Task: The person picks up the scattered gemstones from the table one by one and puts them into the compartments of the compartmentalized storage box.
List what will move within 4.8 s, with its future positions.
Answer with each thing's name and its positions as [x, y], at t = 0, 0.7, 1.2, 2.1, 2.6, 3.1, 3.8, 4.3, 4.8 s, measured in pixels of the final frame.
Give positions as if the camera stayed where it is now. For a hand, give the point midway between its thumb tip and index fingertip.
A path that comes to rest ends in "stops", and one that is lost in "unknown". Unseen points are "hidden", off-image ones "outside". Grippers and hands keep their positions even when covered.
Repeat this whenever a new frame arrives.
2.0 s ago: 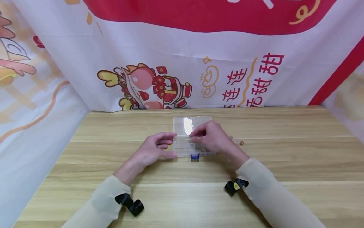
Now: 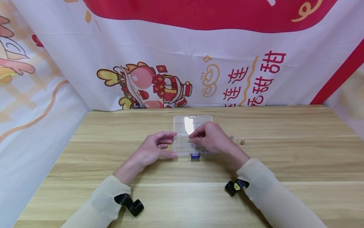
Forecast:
pale translucent gemstone: [231, 137] [231, 137] [231, 137] hidden hidden hidden [231, 137] [231, 136] [224, 133]
right hand: [188, 140] [188, 139] [188, 139] [201, 129] [217, 126] [225, 132] [226, 137] [226, 137] [222, 132]

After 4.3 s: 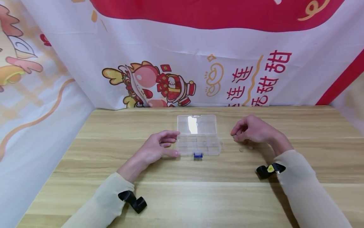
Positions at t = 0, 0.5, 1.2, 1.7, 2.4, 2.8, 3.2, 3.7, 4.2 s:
pale translucent gemstone: [234, 136] [227, 133] [221, 128] [216, 128] [208, 130] [202, 130] [199, 131] [194, 133] [191, 134]
right hand: [230, 137] [225, 132] [219, 129] [214, 129] [206, 130] [200, 131] [197, 132] [192, 133] [188, 135]

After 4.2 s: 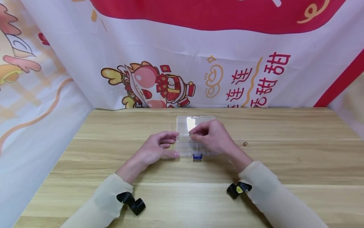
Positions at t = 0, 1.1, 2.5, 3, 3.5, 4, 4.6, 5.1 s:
pale translucent gemstone: [191, 135] [186, 138] [183, 140] [183, 140] [183, 140] [183, 140] [183, 140] hidden
right hand: [188, 136] [183, 139] [180, 140] stops

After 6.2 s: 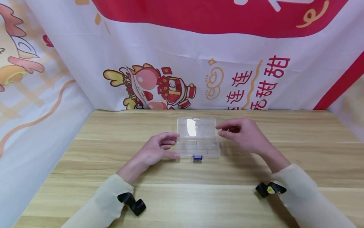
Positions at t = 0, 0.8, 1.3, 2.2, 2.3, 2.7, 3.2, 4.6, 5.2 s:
amber gemstone: [245, 145] [245, 145] [245, 145] [245, 145] [244, 145] [241, 139] [237, 133] [223, 134] [220, 137]
right hand: [215, 131] [239, 136] [241, 144] [240, 145] [240, 145] [238, 140] [233, 133] [220, 133] [217, 137]

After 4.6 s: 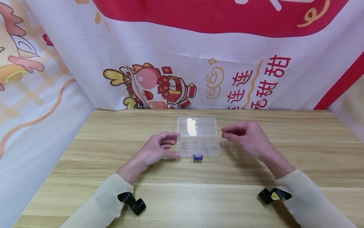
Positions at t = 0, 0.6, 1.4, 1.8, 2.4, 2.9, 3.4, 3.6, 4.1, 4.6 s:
amber gemstone: [224, 134] [220, 136] [217, 142] [215, 144] [214, 147] stops
right hand: [220, 133] [218, 137] [214, 143] [213, 146] [212, 149] stops

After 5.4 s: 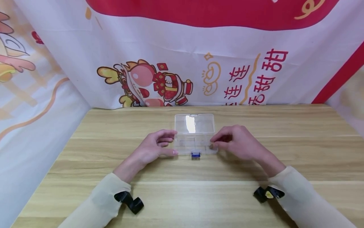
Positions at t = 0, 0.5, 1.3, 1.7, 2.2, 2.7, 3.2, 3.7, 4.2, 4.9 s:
tiny clear gemstone: hidden hidden [238, 139] [238, 139] [238, 139] [237, 138] [236, 138] [234, 133] [229, 131] [220, 134]
right hand: [210, 144] [219, 136] [235, 136] [234, 137] [234, 138] [234, 138] [233, 137] [232, 133] [227, 131] [219, 135]

